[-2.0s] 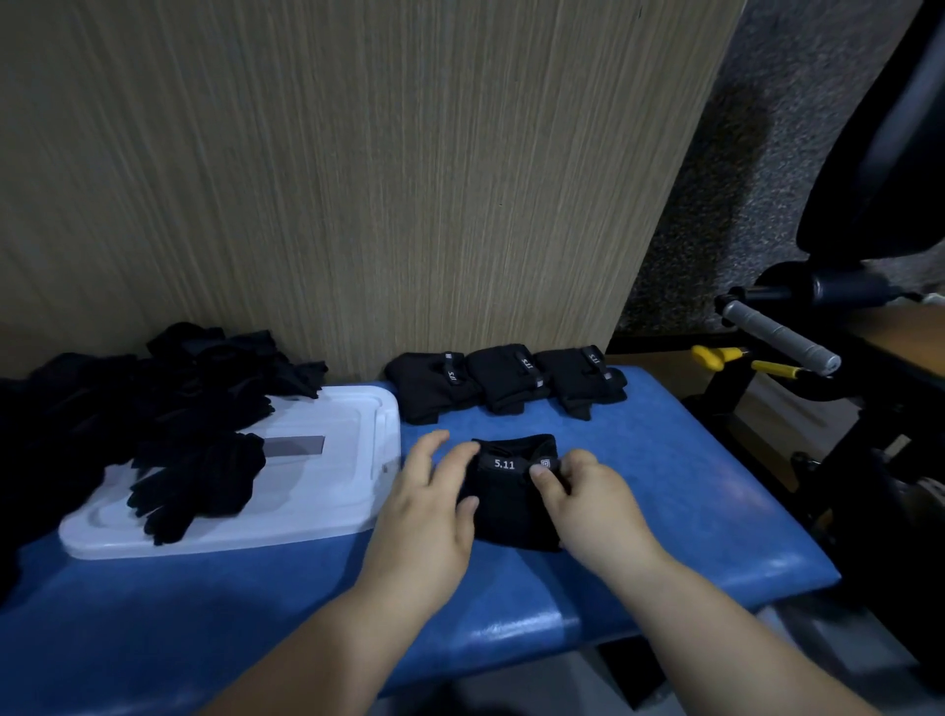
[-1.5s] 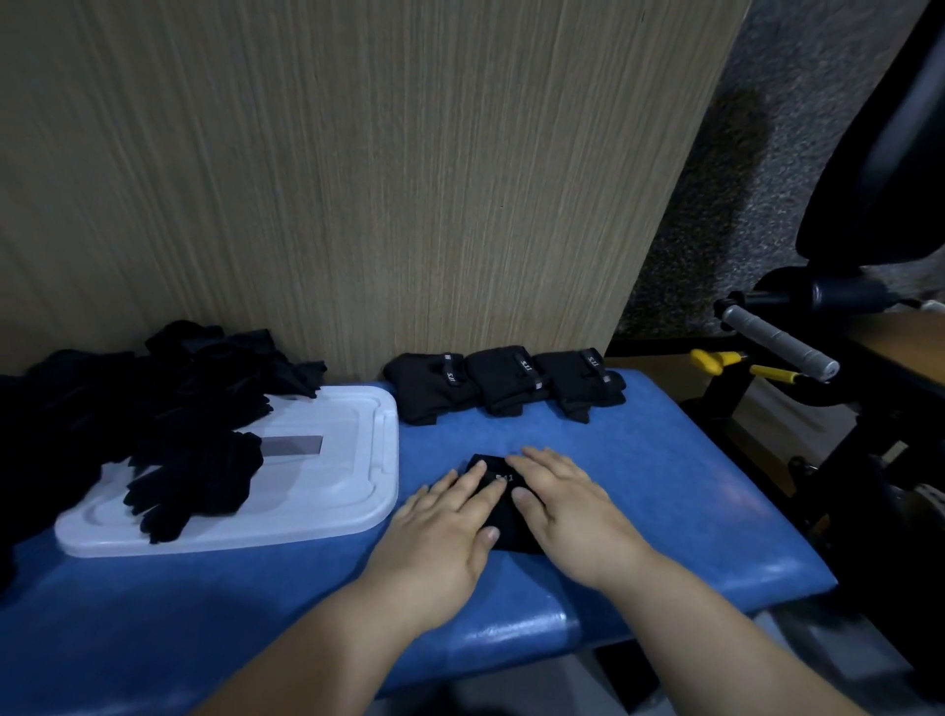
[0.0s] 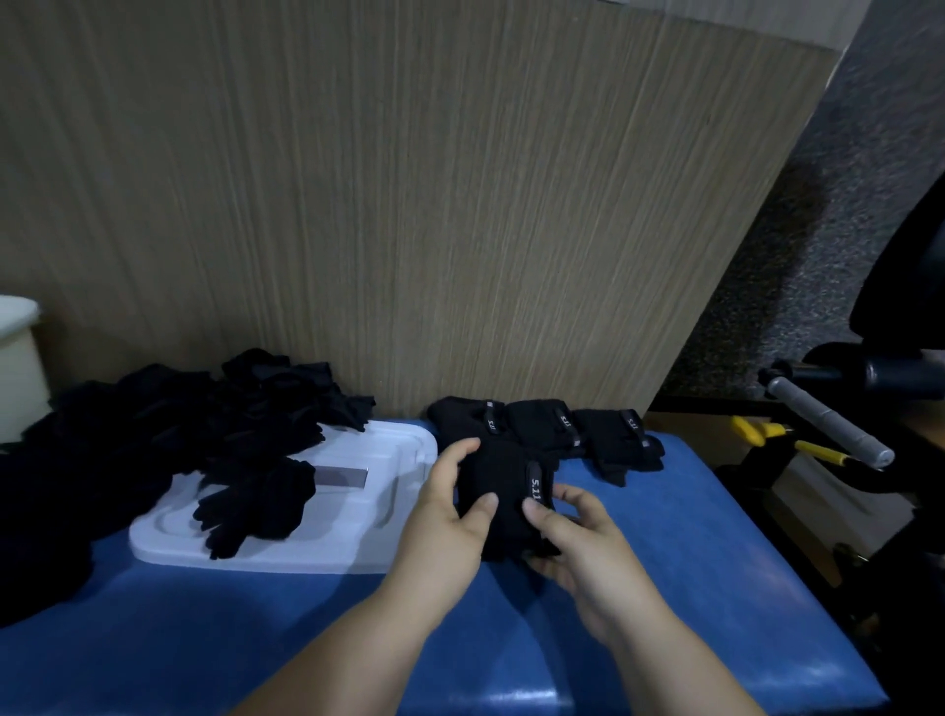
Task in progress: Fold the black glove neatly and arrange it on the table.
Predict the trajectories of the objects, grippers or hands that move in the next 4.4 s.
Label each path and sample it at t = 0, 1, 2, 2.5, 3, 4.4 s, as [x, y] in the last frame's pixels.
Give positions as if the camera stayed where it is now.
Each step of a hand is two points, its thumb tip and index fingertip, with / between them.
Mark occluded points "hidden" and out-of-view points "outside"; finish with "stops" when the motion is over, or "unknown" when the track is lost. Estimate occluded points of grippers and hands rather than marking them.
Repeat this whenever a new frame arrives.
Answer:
folded pair of black 5.11 gloves: [505, 497] [473, 415] stops
black fingerless glove: [258, 502] [258, 502] [258, 502] [266, 496] [368, 519] [505, 543]
left hand: [490, 498]/[490, 442] [462, 416]/[449, 394] [418, 421]/[413, 403] [235, 506]/[226, 474] [358, 523]/[377, 492] [486, 556]/[471, 549]
right hand: [522, 504]/[536, 488] [487, 408]/[501, 379] [466, 416]/[464, 405] [306, 482]/[305, 446] [382, 516]/[376, 487] [528, 570]/[553, 568]

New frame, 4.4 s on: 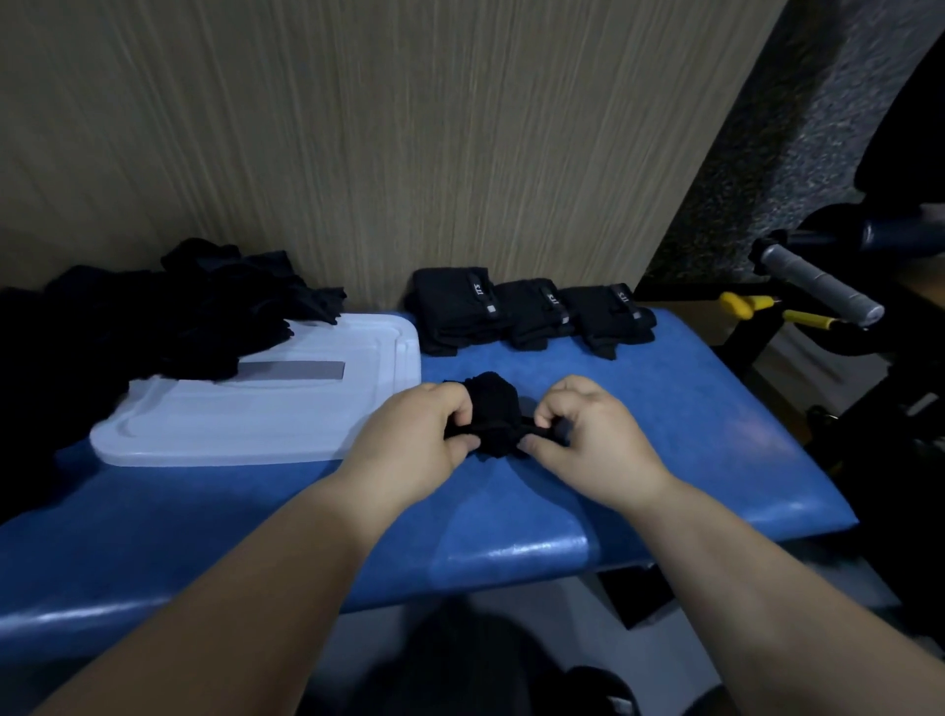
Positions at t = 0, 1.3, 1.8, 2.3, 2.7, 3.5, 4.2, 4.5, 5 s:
black fingerless glove: [495, 418] [518, 390] [514, 416] [491, 424] [514, 431] [562, 433] [550, 438] [555, 439] [608, 423]
left hand: [476, 431]/[459, 424] [496, 407]/[479, 398] [481, 372]/[491, 403] [464, 383]/[476, 387] [485, 380]/[506, 382] [526, 385]/[505, 352] [560, 431]/[540, 386] [555, 425]/[533, 374] [397, 388]/[388, 361]
right hand: [519, 441]/[544, 435] [570, 394]/[577, 386] [551, 401]/[557, 399] [553, 401]/[556, 400] [543, 379]/[530, 406] [614, 397]/[620, 358] [582, 444]/[580, 400] [584, 427]/[582, 384] [468, 405]/[461, 388]

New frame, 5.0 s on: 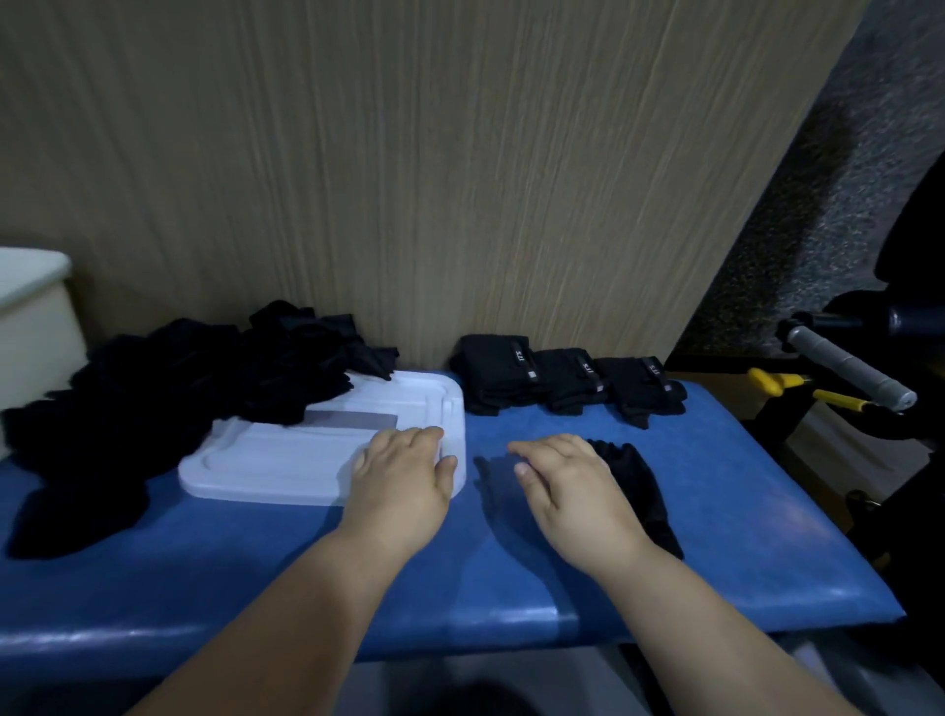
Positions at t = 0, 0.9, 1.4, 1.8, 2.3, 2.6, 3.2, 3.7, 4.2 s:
black fingerless glove: hidden [270, 392] [298, 405] [355, 420] [465, 471] [485, 491] [526, 472] [524, 477] [511, 457]
left hand: [449, 443]/[440, 417] [254, 406]/[237, 382] [274, 410]/[263, 382] [324, 420]/[321, 399] [450, 486]/[466, 432] [477, 500]/[481, 487] [513, 492]/[514, 484] [506, 474]/[486, 482] [491, 443]/[484, 445]
right hand: [516, 462]/[505, 446] [288, 380]/[315, 343] [311, 398]/[323, 407] [390, 403]/[412, 425] [490, 444]/[499, 461] [506, 480]/[512, 468] [524, 491]/[540, 483] [542, 469]/[562, 477] [512, 474]/[541, 455]

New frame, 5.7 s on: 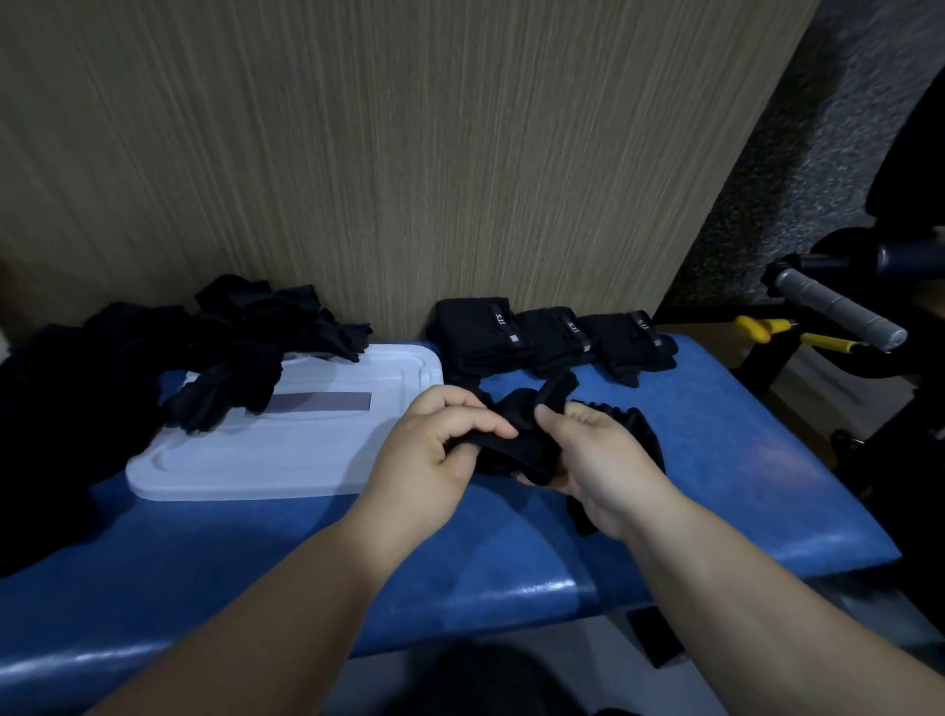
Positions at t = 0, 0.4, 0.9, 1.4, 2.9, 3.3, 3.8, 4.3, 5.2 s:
black fingerless glove: [520, 433] [529, 412] [493, 428] [506, 440] [517, 451] [514, 447] [504, 425] [504, 431] [504, 443]
left hand: [465, 445]/[518, 434] [497, 415]/[472, 426] [455, 396]/[472, 404] [478, 405]/[480, 420] [516, 458]/[490, 395] [491, 437]/[486, 390] [474, 412]/[478, 417] [464, 407]/[471, 406] [467, 412]/[463, 382]
right hand: [535, 405]/[510, 423] [559, 398]/[532, 384] [561, 389]/[520, 406] [548, 378]/[492, 398] [522, 447]/[525, 392] [524, 446]/[536, 377] [500, 436]/[562, 353] [501, 463]/[544, 397] [528, 428]/[521, 393]

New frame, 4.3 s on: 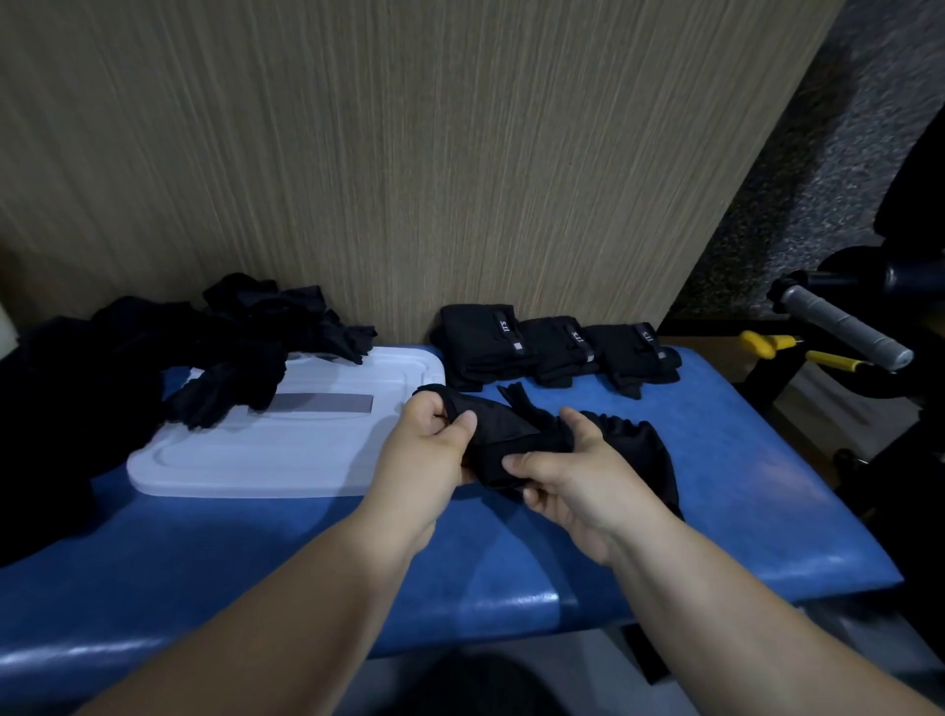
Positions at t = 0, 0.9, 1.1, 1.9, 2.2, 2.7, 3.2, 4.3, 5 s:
black fingerless glove: [644, 462] [644, 462] [644, 462] [644, 462] [627, 481] [614, 466] [520, 466] stops
black fingerless glove: [505, 438] [504, 451] [505, 471] [515, 474] stops
left hand: [466, 413]/[473, 412] [468, 418]/[466, 388] [469, 429]/[464, 370] [497, 463]/[486, 420] [511, 465]/[500, 422] [513, 464]/[503, 418] [451, 433]/[471, 423] [505, 469]/[516, 429] [461, 488]/[507, 447]
right hand: [500, 471]/[546, 406] [529, 437]/[523, 401] [520, 454]/[526, 413] [579, 419]/[584, 388] [633, 453]/[681, 485] [601, 412]/[598, 421] [574, 423]/[581, 431] [525, 465]/[510, 430] [583, 492]/[541, 463]

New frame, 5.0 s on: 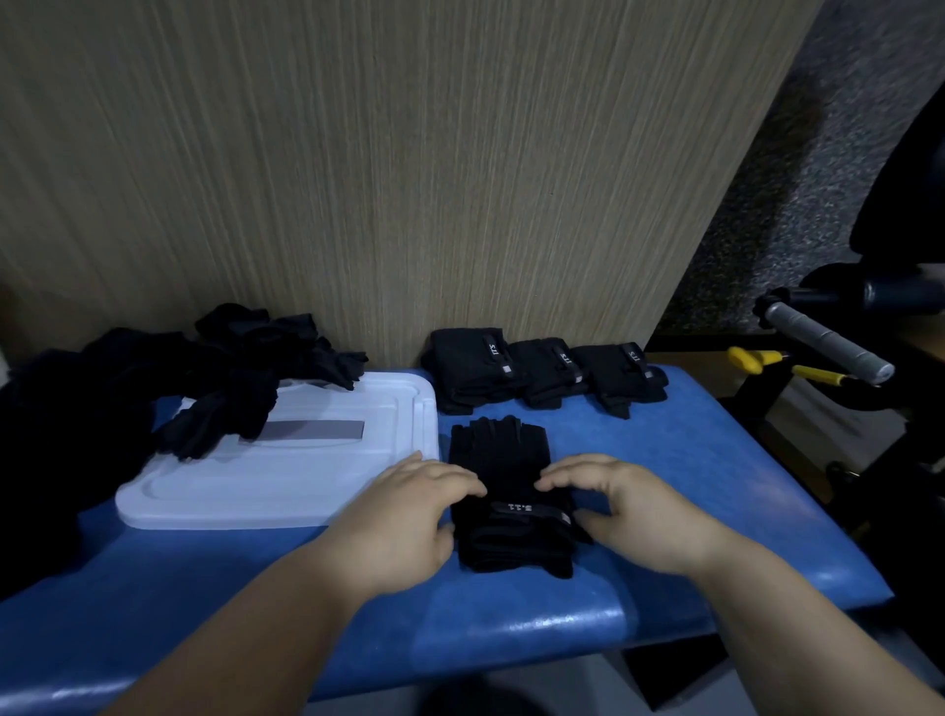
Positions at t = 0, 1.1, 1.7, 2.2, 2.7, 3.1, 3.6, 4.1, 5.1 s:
black fingerless glove: [508, 493] [531, 474] [539, 478] [524, 491] [522, 503] [522, 492] [543, 446] [573, 390] [537, 358]
black fingerless glove: [503, 502] [529, 482] [537, 488] [525, 500] [518, 511] [520, 498] [542, 454] [574, 394] [533, 359]
left hand: [452, 513]/[496, 470] [482, 466]/[478, 418] [512, 485]/[533, 424] [513, 502]/[514, 444] [496, 475]/[476, 451] [508, 487]/[457, 430] [503, 445]/[467, 397] [548, 387]/[521, 353] [497, 359]/[491, 327]
right hand: [573, 514]/[531, 487] [553, 477]/[544, 469] [552, 471]/[573, 404] [538, 473]/[531, 431] [526, 497]/[549, 472] [522, 492]/[544, 470] [554, 451]/[549, 437] [579, 398]/[584, 384] [549, 344]/[561, 305]

